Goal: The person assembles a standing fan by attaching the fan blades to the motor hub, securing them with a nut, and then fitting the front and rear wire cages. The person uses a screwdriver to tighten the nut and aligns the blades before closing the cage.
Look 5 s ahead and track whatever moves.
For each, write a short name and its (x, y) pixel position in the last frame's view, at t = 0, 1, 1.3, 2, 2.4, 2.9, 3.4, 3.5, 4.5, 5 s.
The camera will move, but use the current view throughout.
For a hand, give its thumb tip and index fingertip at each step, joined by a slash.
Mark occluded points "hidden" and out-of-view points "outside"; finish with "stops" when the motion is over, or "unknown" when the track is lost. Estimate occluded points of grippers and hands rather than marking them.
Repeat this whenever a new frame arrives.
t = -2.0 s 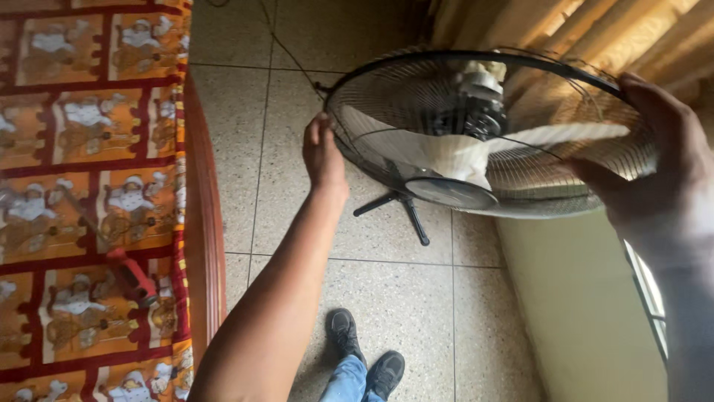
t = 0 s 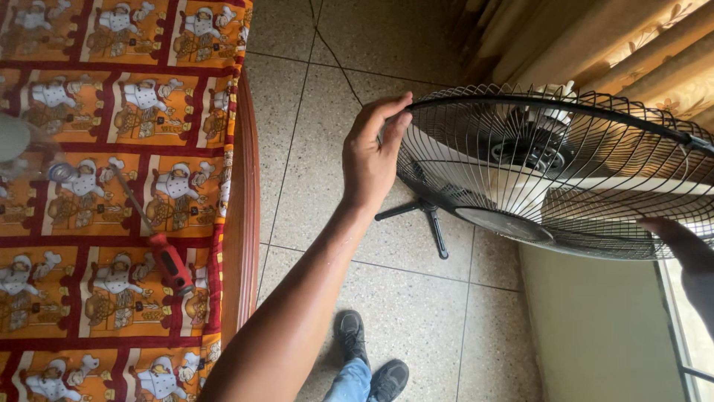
black standing fan with wire cage: (541, 179) (545, 184) (537, 183) (564, 217) (535, 206) (542, 213) (547, 211) (547, 211) (496, 177) (487, 161)
left hand: (407, 119)/(408, 104) (411, 119)/(410, 103) (404, 119)/(402, 98) (646, 180)/(638, 178) (635, 190)/(635, 193) (622, 195)/(627, 199) (632, 195)/(642, 200) (631, 195)/(640, 200) (367, 202)/(354, 182) (372, 186)/(374, 175)

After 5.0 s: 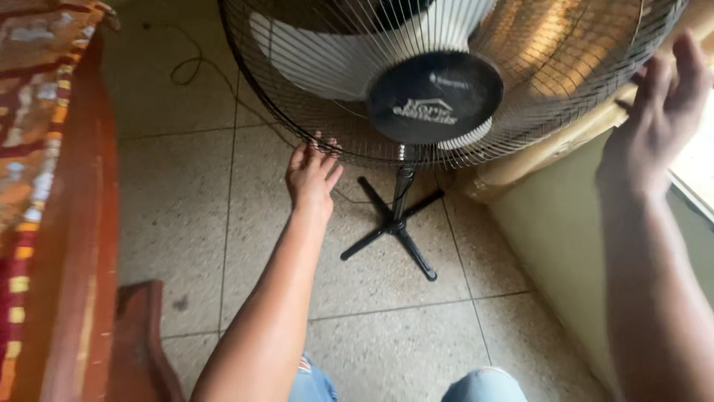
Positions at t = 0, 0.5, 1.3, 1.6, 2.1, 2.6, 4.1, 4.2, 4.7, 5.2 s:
black standing fan with wire cage: (435, 61) (439, 82) (439, 59) (462, 61) (468, 53) (473, 50) (482, 35) (483, 33) (489, 47) (467, 42)
left hand: (315, 144)/(317, 136) (315, 146)/(319, 138) (328, 137)/(328, 131) (338, 144)/(337, 133) (344, 144)/(343, 135) (334, 131)/(336, 118) (353, 134)/(352, 131) (353, 135)/(352, 130) (349, 142)/(348, 136) (350, 137)/(355, 128)
right hand: (663, 72)/(661, 47) (485, 169)/(496, 151) (486, 150)/(485, 134) (491, 147)/(492, 141) (500, 141)/(497, 143) (499, 141)/(495, 141) (503, 134)/(495, 126) (504, 138)/(495, 126) (379, 150)/(364, 112) (298, 106)/(272, 67)

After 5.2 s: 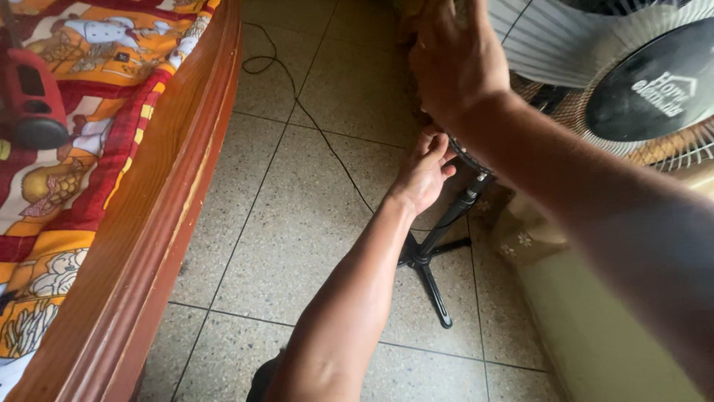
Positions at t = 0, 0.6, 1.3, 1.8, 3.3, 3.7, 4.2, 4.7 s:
black standing fan with wire cage: (625, 67) (613, 66) (614, 62) (613, 66) outside stops
left hand: (442, 133)/(447, 128) (444, 146)/(451, 140) (450, 142)/(445, 135) (444, 139)/(445, 133) outside outside outside outside
right hand: (425, 72)/(423, 22) (452, 86)/(440, 57) (446, 101)/(447, 80) (448, 94)/(443, 85) unknown

